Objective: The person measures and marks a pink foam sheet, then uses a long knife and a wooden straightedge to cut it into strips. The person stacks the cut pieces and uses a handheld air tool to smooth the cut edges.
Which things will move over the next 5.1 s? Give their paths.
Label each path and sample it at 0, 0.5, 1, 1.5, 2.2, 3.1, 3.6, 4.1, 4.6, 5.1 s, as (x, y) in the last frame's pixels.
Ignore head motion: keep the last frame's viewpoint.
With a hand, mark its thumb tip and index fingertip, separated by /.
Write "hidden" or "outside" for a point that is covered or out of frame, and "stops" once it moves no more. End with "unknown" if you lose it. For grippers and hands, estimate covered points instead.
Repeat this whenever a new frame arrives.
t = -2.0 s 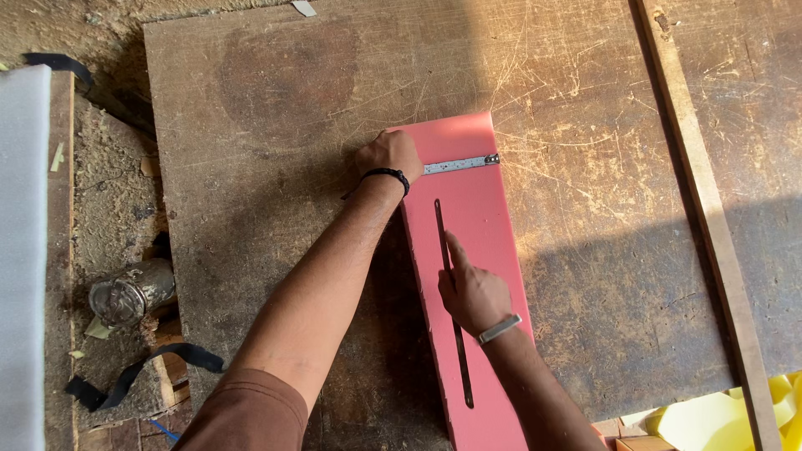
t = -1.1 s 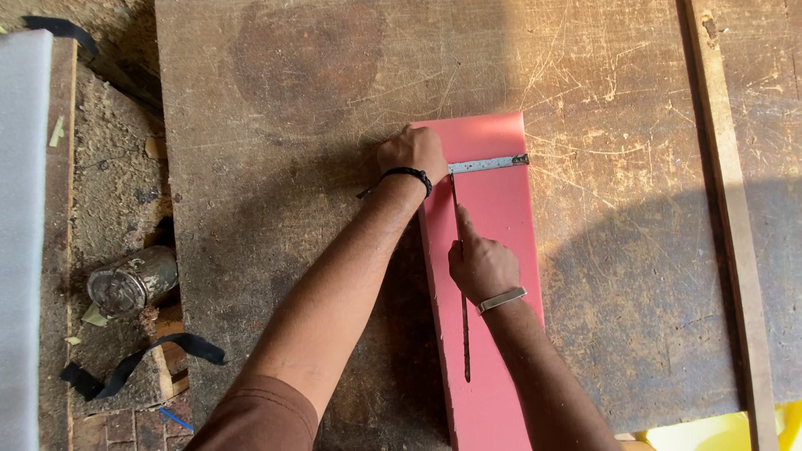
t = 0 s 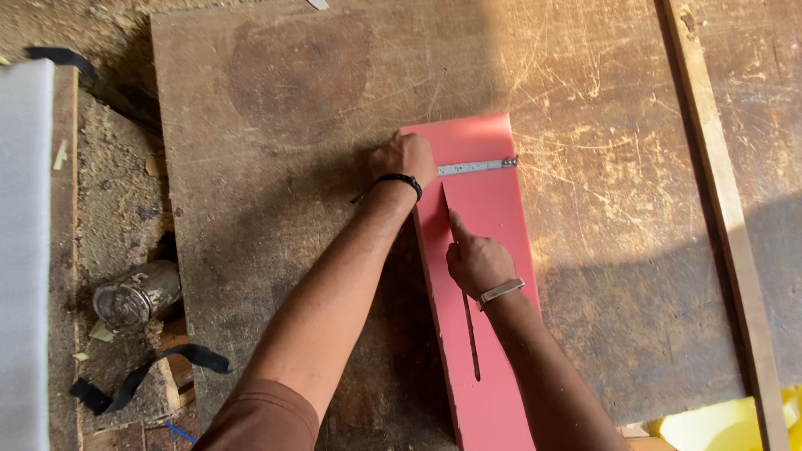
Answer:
tape measure: (441, 169) (529, 258) (546, 442) (441, 403) (308, 352) stops
long knife blade: (462, 283) (675, 370) (685, 416) outside outside outside outside stops
wooden straightedge: (724, 200) (724, 200) outside outside (458, 383) (454, 371) (447, 372) (450, 362) (449, 350) (458, 353)
left hand: (422, 159)/(418, 168) (512, 253)/(511, 253) (556, 412)/(547, 400) (412, 410)/(406, 397) (436, 315)/(420, 267) (437, 297)/(428, 250) stops
right hand: (459, 250)/(457, 214) (650, 395)/(681, 370) (754, 437)/(743, 432) outside outside outside outside outside outside outside

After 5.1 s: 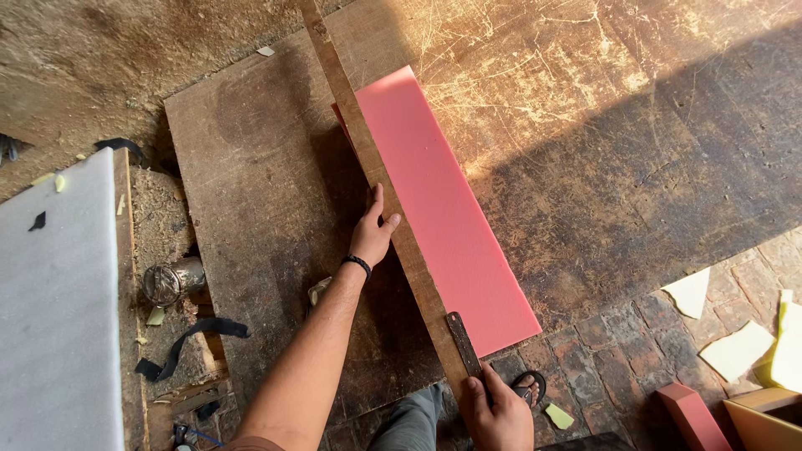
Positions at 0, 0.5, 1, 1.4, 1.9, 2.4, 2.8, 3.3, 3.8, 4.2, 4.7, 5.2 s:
long knife blade: (467, 353) (466, 350) (475, 333) (463, 310) (450, 277) (358, 124) (361, 138) (429, 290) (433, 292) (437, 293) (355, 116) hidden
wooden straightedge: (401, 232) (397, 225) (406, 251) (392, 240) (386, 215) (384, 215) (387, 215) (407, 255) (408, 272) (394, 248) (384, 206) (393, 226)
left hand: (396, 215)/(376, 183) (396, 214)/(376, 182) (409, 257)/(379, 189) (401, 267)/(371, 192) (406, 262)/(370, 189) (404, 261)/(371, 187) (404, 258)/(381, 206) (405, 254)/(376, 181) (397, 244)/(362, 182) (393, 247)/(357, 178) (403, 248)/(377, 190) (390, 244)/(366, 178)
right hand: (471, 378)/(485, 363) (473, 377)/(482, 366) (469, 358)/(471, 340) (470, 357)/(464, 351) (473, 324)/(470, 321) (376, 158)/(369, 130) (373, 164)/(368, 143) (440, 323)/(432, 290) outside (462, 355)/(460, 325) (367, 138)/(360, 117) (390, 212)/(386, 197)

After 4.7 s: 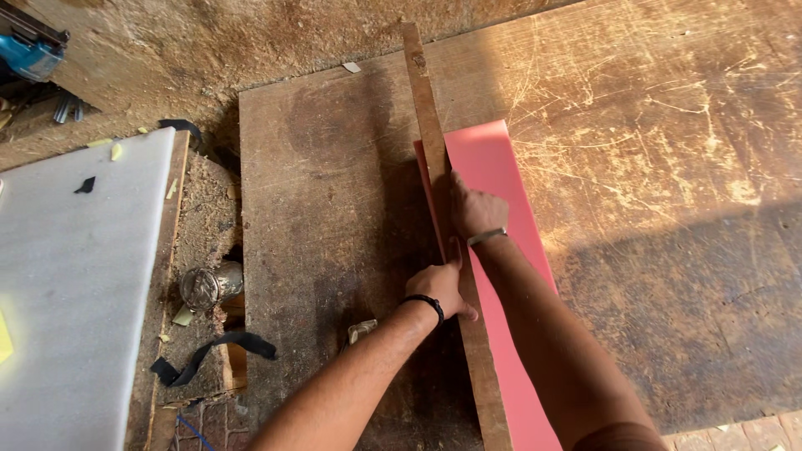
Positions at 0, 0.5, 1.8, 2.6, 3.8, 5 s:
wide pink foam block: (504, 288) (504, 288) (504, 288) (504, 288) (504, 288) (553, 322)
long knife blade: (450, 169) hidden (491, 320) hidden outside outside
wooden straightedge: (461, 269) (468, 302) (469, 334) (458, 273) (490, 368) (771, 283)
left hand: (474, 320)/(455, 249) (456, 309)/(446, 233) (462, 333)/(439, 240) (467, 325)/(452, 291) (462, 303)/(451, 257) (528, 329)/(514, 327)
right hand: (457, 194)/(454, 171) (469, 279)/(468, 262) (499, 374)/(508, 341) (459, 228)/(462, 218) outside outside

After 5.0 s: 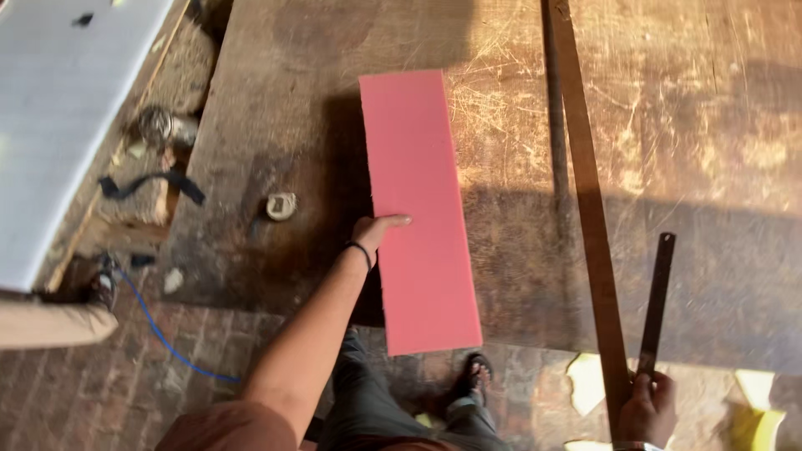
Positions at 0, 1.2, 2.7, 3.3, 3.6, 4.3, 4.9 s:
wide pink foam block: (420, 210) (399, 322) (393, 310) (399, 311) (390, 305) (387, 310) (384, 316)
long knife blade: (655, 313) (372, 296) (418, 305) (458, 319) (461, 320) (513, 341) (509, 352)
wooden straightedge: (593, 225) (626, 215) stops
left hand: (409, 220)/(404, 222) (309, 345)/(313, 349) (291, 328)/(301, 327) (367, 312)/(328, 332) (382, 313)/(341, 335) (378, 314)/(332, 349) (375, 321)/(330, 355)
right hand: (648, 369)/(648, 372) (377, 333)/(364, 320) (397, 337)/(372, 329) (469, 340)/(446, 334) (489, 344)/(462, 334) (560, 354)/(532, 346) (569, 353)/(533, 345)

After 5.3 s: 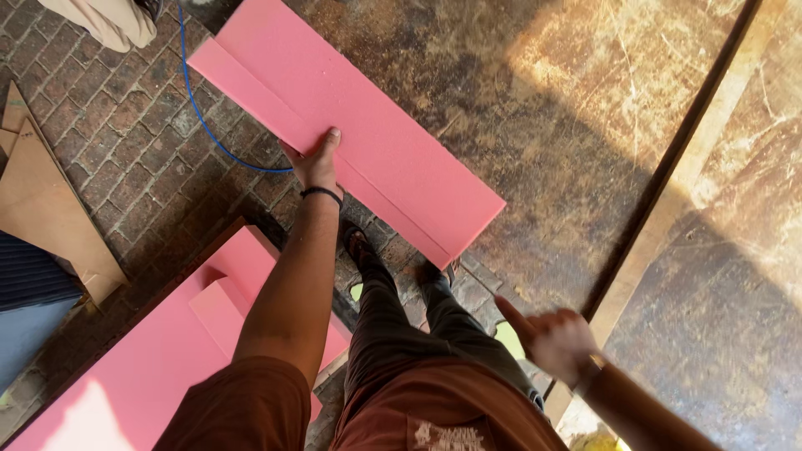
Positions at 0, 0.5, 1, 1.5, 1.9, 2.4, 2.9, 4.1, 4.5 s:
wide pink foam block: (351, 129) (347, 129) (293, 87) (293, 87) (293, 87) (293, 87) (293, 87) outside outside
narrow pink foam offcut: hidden hidden (250, 161) (319, 46) outside (701, 191) outside hidden hidden
long knife blade: (479, 281) (499, 305) (503, 265) (549, 168) (539, 101) stops
wooden straightedge: (673, 200) (673, 200) (673, 200) (673, 200) (673, 200) (673, 200) (673, 200) (597, 32) outside
left hand: (338, 132)/(279, 142) (330, 134)/(276, 141) (168, 138)/(196, 123) outside outside (635, 298)/(673, 268) (533, 231)/(549, 214) outside outside
right hand: (531, 326)/(494, 289) (543, 351)/(520, 321) (524, 295)/(522, 268) (501, 225)/(516, 213) (480, 217)/(542, 218) (503, 373)/(525, 369) outside (571, 207)/(612, 198) (741, 5)/outside

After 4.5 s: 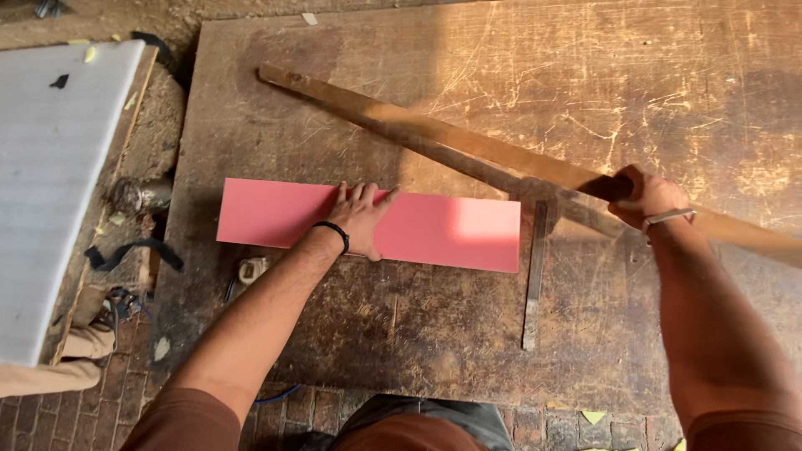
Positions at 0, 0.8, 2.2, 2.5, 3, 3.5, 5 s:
wide pink foam block: (370, 224) (436, 215) outside outside outside outside hidden
wooden straightedge: (558, 173) (575, 174) stops
left hand: (374, 262)/(396, 187) (450, 257)/(467, 177) outside outside outside/(444, 446) outside (322, 446)/(354, 398)
right hand: (616, 202)/(615, 175) outside outside outside outside outside outside

